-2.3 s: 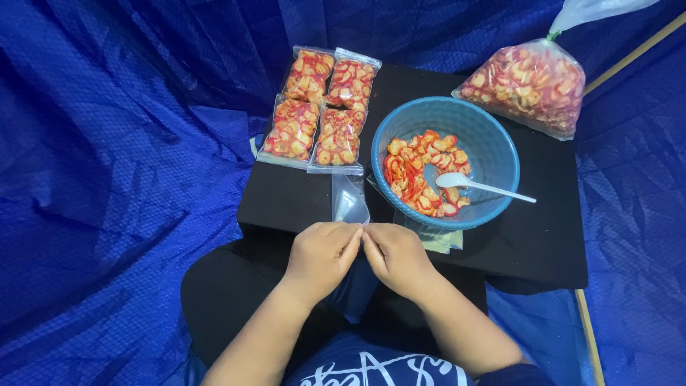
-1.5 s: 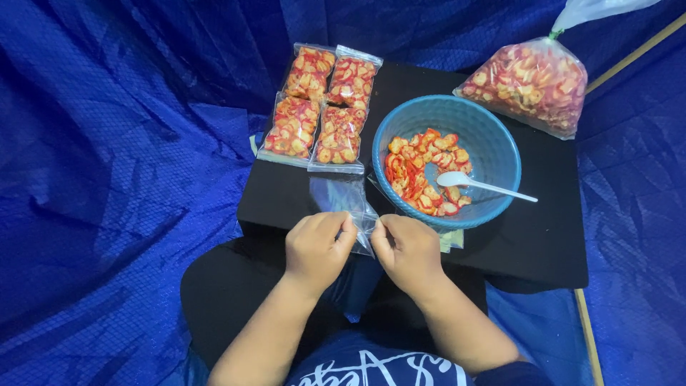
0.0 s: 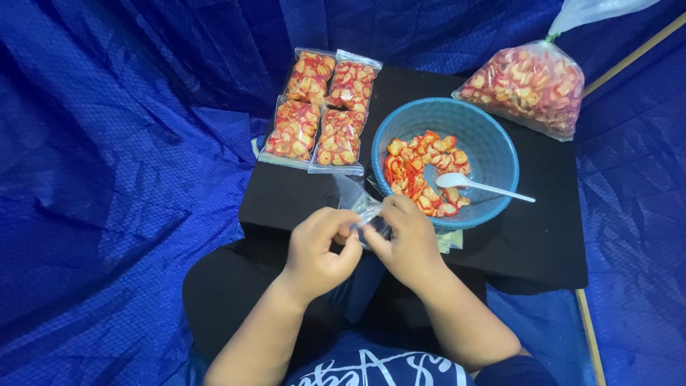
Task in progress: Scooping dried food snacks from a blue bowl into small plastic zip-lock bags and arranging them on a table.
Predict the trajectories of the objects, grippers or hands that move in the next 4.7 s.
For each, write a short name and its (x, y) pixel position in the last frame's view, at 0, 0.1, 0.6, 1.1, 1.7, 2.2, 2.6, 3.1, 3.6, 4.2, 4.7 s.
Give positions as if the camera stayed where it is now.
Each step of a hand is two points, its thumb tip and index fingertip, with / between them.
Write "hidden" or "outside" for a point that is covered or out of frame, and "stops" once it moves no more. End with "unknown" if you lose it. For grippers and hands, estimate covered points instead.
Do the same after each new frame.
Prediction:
small clear zip-lock bag: (361, 209) (357, 208) (367, 207) (352, 202) (360, 213) (350, 191) (352, 185) (352, 190) (354, 192) (359, 193) (360, 196)
white plastic spoon: (478, 186) (478, 186) (478, 186) (478, 186) (478, 186) (478, 186) (474, 194) (456, 158) (444, 172) (448, 158) (442, 149)
left hand: (353, 231)/(361, 223) (350, 228)/(343, 213) (326, 213)/(328, 183) (311, 198)/(313, 181) (382, 244)/(366, 181) (370, 217)/(354, 164) (374, 209)/(355, 155) (374, 214)/(352, 160) (377, 218)/(355, 162) (384, 220)/(357, 162) (386, 221)/(357, 163)
right hand: (365, 226)/(378, 220) (359, 235)/(376, 211) (372, 236)/(380, 181) (398, 210)/(388, 208) (358, 240)/(373, 199) (410, 195)/(405, 183) (487, 204)/(486, 190) (474, 160)/(470, 163) (453, 165)/(448, 169) (468, 148)/(460, 152) (457, 143)/(455, 148)

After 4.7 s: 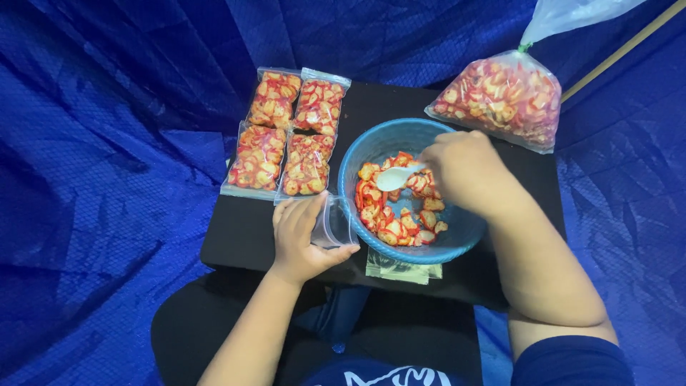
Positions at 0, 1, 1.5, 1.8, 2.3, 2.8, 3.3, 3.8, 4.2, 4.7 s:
white plastic spoon: (414, 169) (372, 196) (414, 175) (401, 191) (406, 174) (405, 164) (362, 198) (419, 171) (413, 178) (404, 177)
right hand: (430, 161)/(429, 165) (398, 191)/(386, 188) (436, 164)/(435, 171) (416, 183)/(414, 182) (430, 164)/(424, 163) (430, 156)/(424, 154) (390, 191)/(383, 189) (442, 160)/(437, 163) (434, 169)/(430, 170) (427, 168)/(420, 169)

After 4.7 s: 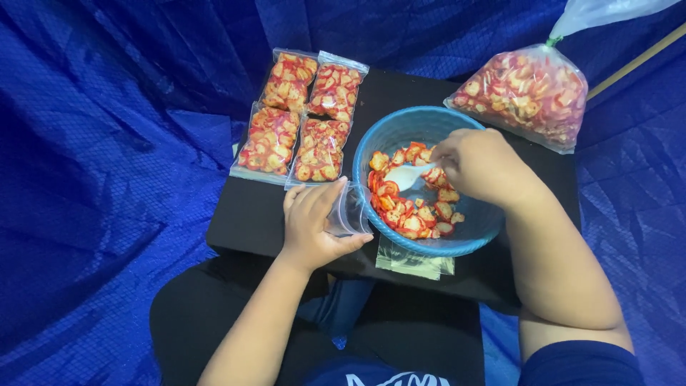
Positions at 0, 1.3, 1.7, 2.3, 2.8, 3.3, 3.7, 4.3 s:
white plastic spoon: (423, 168) (402, 181) (457, 140) (475, 150) (478, 162) (446, 192) (466, 177) (473, 184)
right hand: (446, 161)/(439, 162) (428, 176)/(418, 174) (478, 148)/(470, 136) (487, 149)/(488, 148) (495, 157)/(492, 152) (464, 181)/(460, 184) (483, 170)/(480, 170) (487, 175)/(489, 171)

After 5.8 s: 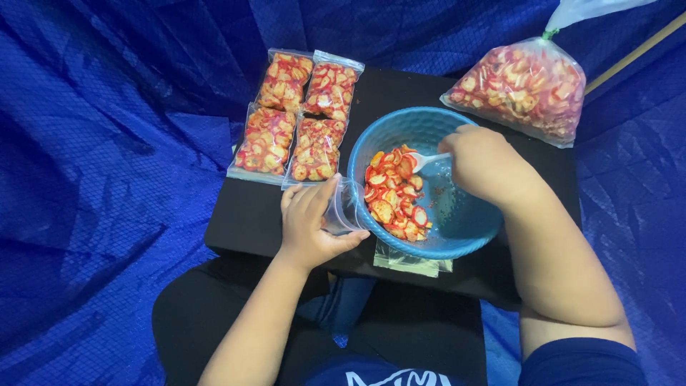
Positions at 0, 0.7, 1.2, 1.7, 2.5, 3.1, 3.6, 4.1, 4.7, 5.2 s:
white plastic spoon: (436, 158) (441, 154) (435, 158) (401, 174) (440, 151) (433, 150) (395, 177) (437, 148) (434, 159) (401, 186)
right hand: (459, 158)/(450, 155) (468, 155)/(459, 150) (470, 151)/(458, 149) (439, 178)/(425, 164) (465, 155)/(458, 149) (473, 145)/(457, 145) (437, 173)/(417, 173) (477, 143)/(460, 143) (477, 157)/(456, 149) (451, 188)/(422, 180)

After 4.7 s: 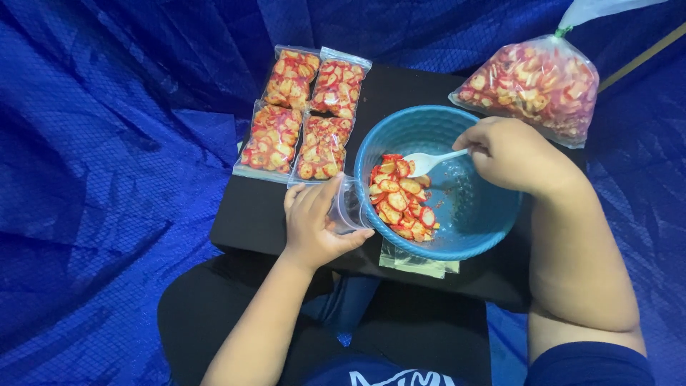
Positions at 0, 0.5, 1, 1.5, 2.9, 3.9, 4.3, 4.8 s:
white plastic spoon: (442, 158) (408, 185) (439, 152) (440, 158) (434, 163) (441, 147) (457, 133) (439, 158)
right hand: (486, 156)/(465, 148) (459, 188)/(430, 179) (484, 156)/(468, 146) (471, 151)/(461, 151) (458, 159)/(446, 158) (486, 145)/(467, 138) (492, 135)/(480, 126) (472, 152)/(461, 153)

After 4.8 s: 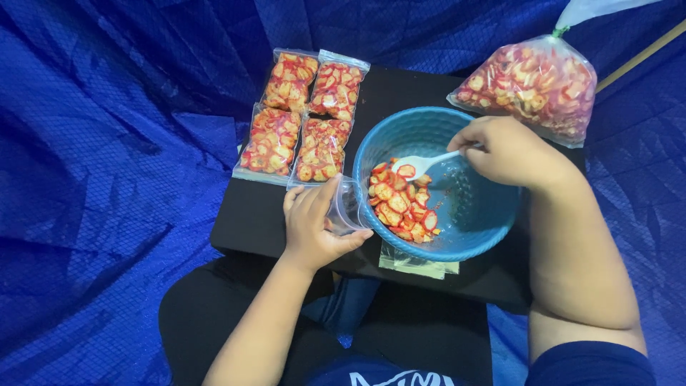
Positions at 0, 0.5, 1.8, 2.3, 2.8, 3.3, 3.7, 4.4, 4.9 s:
white plastic spoon: (436, 159) (404, 168) (446, 158) (438, 153) (416, 164) (418, 149) (433, 151) stops
right hand: (468, 151)/(458, 153) (451, 171)/(432, 162) (478, 151)/(472, 153) (471, 147)/(461, 149) (455, 162)/(440, 159) (452, 149)/(442, 146) (457, 154)/(449, 147) (470, 144)/(456, 149) (462, 146)/(455, 152)

